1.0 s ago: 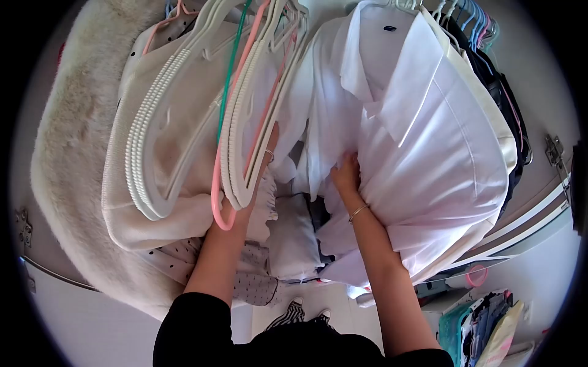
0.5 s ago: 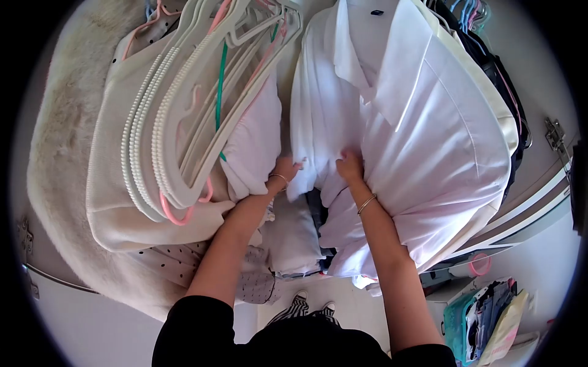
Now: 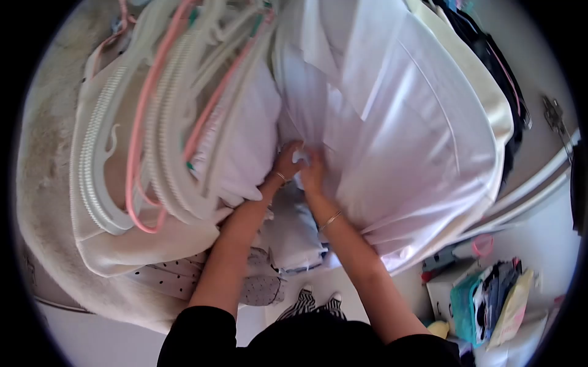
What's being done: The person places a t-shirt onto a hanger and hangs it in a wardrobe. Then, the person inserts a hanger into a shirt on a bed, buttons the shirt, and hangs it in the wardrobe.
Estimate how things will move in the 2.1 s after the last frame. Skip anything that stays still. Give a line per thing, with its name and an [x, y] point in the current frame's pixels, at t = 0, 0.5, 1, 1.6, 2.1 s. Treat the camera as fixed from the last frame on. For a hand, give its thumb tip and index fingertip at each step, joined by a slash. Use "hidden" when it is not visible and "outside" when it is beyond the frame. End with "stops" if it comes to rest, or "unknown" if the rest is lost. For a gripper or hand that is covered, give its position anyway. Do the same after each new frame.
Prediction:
white collared shirt on a hanger: [386, 128] [368, 186] [359, 187] [380, 184] [338, 178]
left hand: [300, 158]/[300, 146] [317, 180]/[317, 176] [321, 265]/[326, 254] [385, 276]/[373, 247] [330, 243]/[328, 228]
right hand: [297, 165]/[302, 154] [395, 288]/[407, 282] [340, 303]/[340, 294] [401, 257]/[423, 234] [381, 287]/[409, 272]

